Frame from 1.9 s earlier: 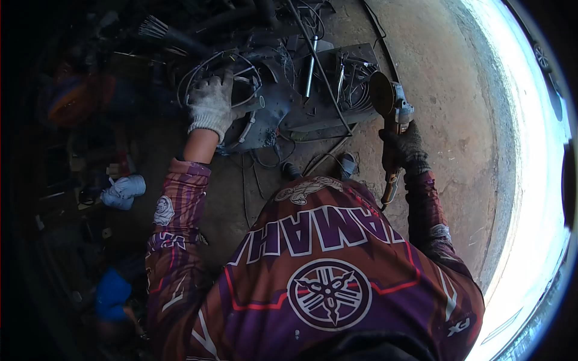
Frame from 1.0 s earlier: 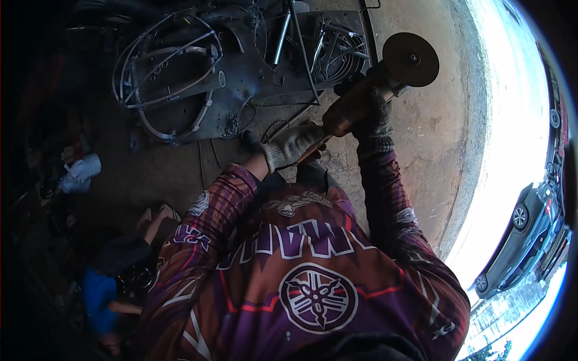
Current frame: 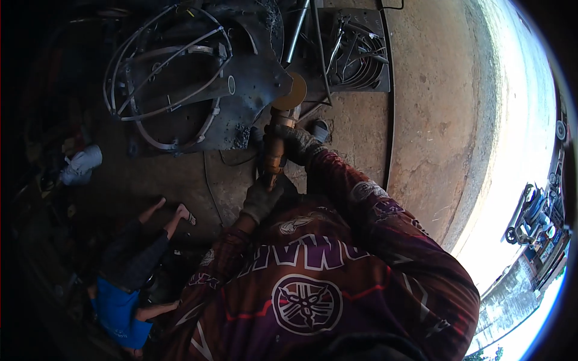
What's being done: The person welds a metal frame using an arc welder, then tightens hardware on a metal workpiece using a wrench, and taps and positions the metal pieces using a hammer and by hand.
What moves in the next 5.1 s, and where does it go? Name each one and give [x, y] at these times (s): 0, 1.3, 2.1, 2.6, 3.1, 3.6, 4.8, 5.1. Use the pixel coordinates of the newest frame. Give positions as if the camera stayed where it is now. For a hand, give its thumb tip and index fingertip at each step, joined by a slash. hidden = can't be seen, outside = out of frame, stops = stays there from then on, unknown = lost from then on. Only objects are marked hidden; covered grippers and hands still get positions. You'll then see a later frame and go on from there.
orange angle grinder: [280, 129] [288, 82] stops
curved welded metal rod frame: [168, 63] [168, 63] [168, 63] [154, 32] [80, 126] [93, 141] [120, 152] [123, 153]
left hand: [281, 189]/[271, 175] [291, 99]/[283, 96] [168, 120]/[101, 67] [124, 74]/[87, 15] [51, 235]/[39, 143] [75, 261]/[57, 162] [103, 265]/[80, 158] [112, 274]/[88, 166]
right hand: [279, 126]/[269, 125] [363, 155]/[365, 152] [358, 156]/[360, 158] [349, 162]/[350, 163] [350, 148]/[356, 145] [345, 138]/[348, 141] [343, 158]/[349, 156] [346, 156]/[352, 155]

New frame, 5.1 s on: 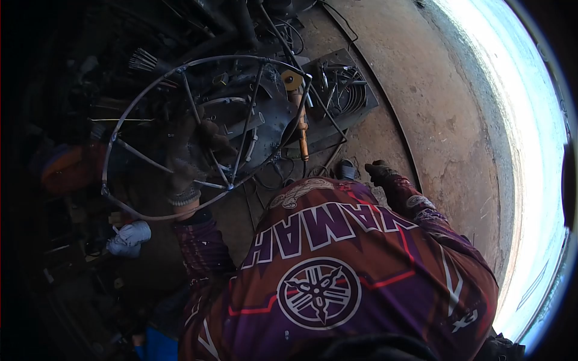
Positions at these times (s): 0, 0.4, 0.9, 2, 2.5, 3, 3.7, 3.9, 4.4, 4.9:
curved welded metal rod frame: [206, 134] [232, 108] [231, 107] [227, 97] [212, 126] [215, 135] [203, 142] [214, 143] [220, 129] [220, 124]
left hand: [193, 168]/[201, 110] [216, 136]/[185, 94] [222, 134]/[170, 100] [242, 141]/[177, 114] [181, 159]/[211, 108] [180, 179]/[215, 108] [155, 178]/[198, 112] [156, 182]/[188, 113] [163, 173]/[179, 111] [203, 171]/[183, 128]
right hand: [365, 165]/[371, 166] [362, 167]/[369, 166] [364, 166]/[371, 166] [341, 155]/[346, 146] [323, 108]/[303, 90] [316, 117]/[296, 99] [312, 123]/[295, 110] [310, 125]/[295, 107] [306, 132]/[296, 112] [302, 124]/[294, 107]

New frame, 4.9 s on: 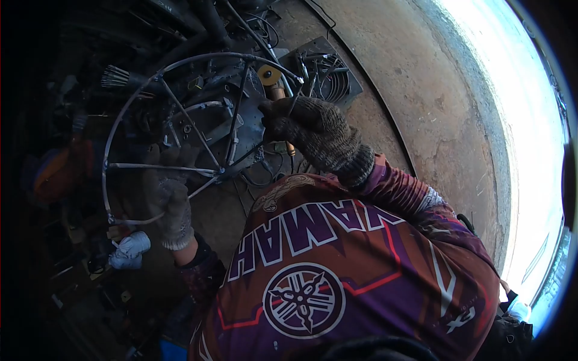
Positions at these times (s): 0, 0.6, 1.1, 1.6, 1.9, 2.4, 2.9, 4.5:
curved welded metal rod frame: [194, 135] [197, 143] [188, 135] [216, 104] [229, 101] [271, 105] [282, 127] [197, 164]
left hand: [180, 192]/[155, 148] [192, 171]/[177, 149] [156, 196]/[141, 160] [252, 200]/[161, 80] [277, 210]/[175, 80] [280, 212]/[188, 84] [284, 210]/[215, 120] [224, 212]/[181, 186]
right hand: [276, 128]/[267, 110] [280, 122]/[270, 96] [276, 122]/[264, 104] [264, 117]/[253, 120] [268, 120]/[255, 122] [266, 116]/[253, 121] [272, 117]/[262, 117] outside

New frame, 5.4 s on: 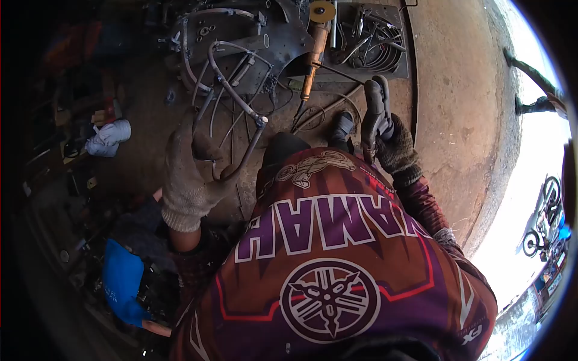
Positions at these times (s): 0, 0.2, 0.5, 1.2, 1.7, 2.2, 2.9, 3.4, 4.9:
curved welded metal rod frame: [230, 108] [235, 108] [228, 122] [233, 119] [230, 120] [225, 122] [219, 125] [218, 125] [214, 124]
welding electrode holder: [376, 113] [362, 106] [340, 115] [323, 115] [319, 116] [314, 119] stops
left hand: [227, 168]/[196, 121] [231, 167]/[199, 116] [223, 180]/[191, 130] [224, 174]/[199, 125] [223, 174]/[197, 123] [219, 173]/[194, 125] [214, 182]/[189, 132] [215, 178]/[187, 133] [214, 177]/[178, 138]
right hand: [367, 136]/[375, 115] [356, 128]/[364, 108] [336, 140]/[343, 117] [316, 133]/[309, 92] [318, 142]/[308, 98] [315, 139]/[310, 94] [310, 144]/[311, 93] [314, 142]/[310, 92] [308, 141]/[300, 106]

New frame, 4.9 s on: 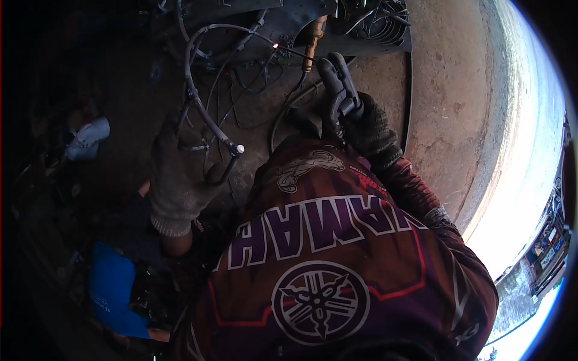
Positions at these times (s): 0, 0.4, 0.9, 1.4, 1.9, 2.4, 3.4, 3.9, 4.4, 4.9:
curved welded metal rod frame: [221, 95] [221, 95] [210, 95] [202, 101] [202, 101] [202, 101] [196, 102] [163, 127] [169, 131] [171, 157]
welding electrode holder: [340, 88] [337, 89] [349, 84] [344, 87] [341, 87] [339, 89] [404, 53] hidden hidden hidden
left hand: [223, 165]/[173, 116] [225, 166]/[176, 112] [211, 161]/[168, 121] [203, 163]/[162, 137] [202, 163]/[162, 138] [203, 162]/[160, 136] [199, 167]/[160, 133] [181, 199]/[136, 159] [161, 220]/[147, 180] [253, 225]/[171, 225]
right hand: [334, 115]/[322, 74] [334, 112]/[337, 96] [348, 113]/[353, 95] [341, 116]/[346, 95] [327, 89]/[327, 64] [324, 94]/[324, 68] [394, 77]/[390, 63] unknown

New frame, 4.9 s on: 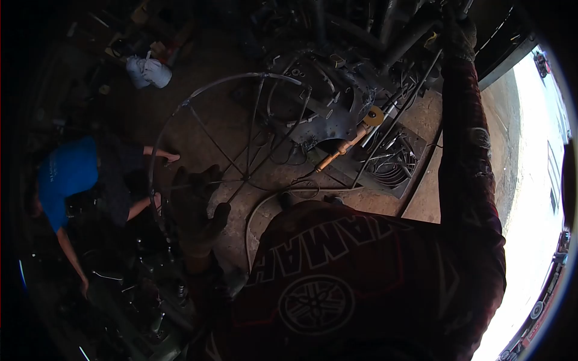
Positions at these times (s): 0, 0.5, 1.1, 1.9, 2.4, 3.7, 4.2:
curved welded metal rod frame: [226, 144] [234, 135] [197, 139] [241, 284] [253, 291] [267, 295] [248, 304]
left hand: [227, 206]/[197, 168] [237, 195]/[218, 158] [214, 189]/[174, 168] [246, 273]/[243, 289] [256, 281]/[255, 294] [274, 289]/[263, 292] [255, 303]/[249, 303]
right hand: [446, 7]/[452, 9] [440, 19]/[448, 18] [440, 25]/[446, 26] [291, 193]/[283, 181] [262, 220]/[258, 208] [278, 218]/[280, 215] [289, 213]/[291, 210]

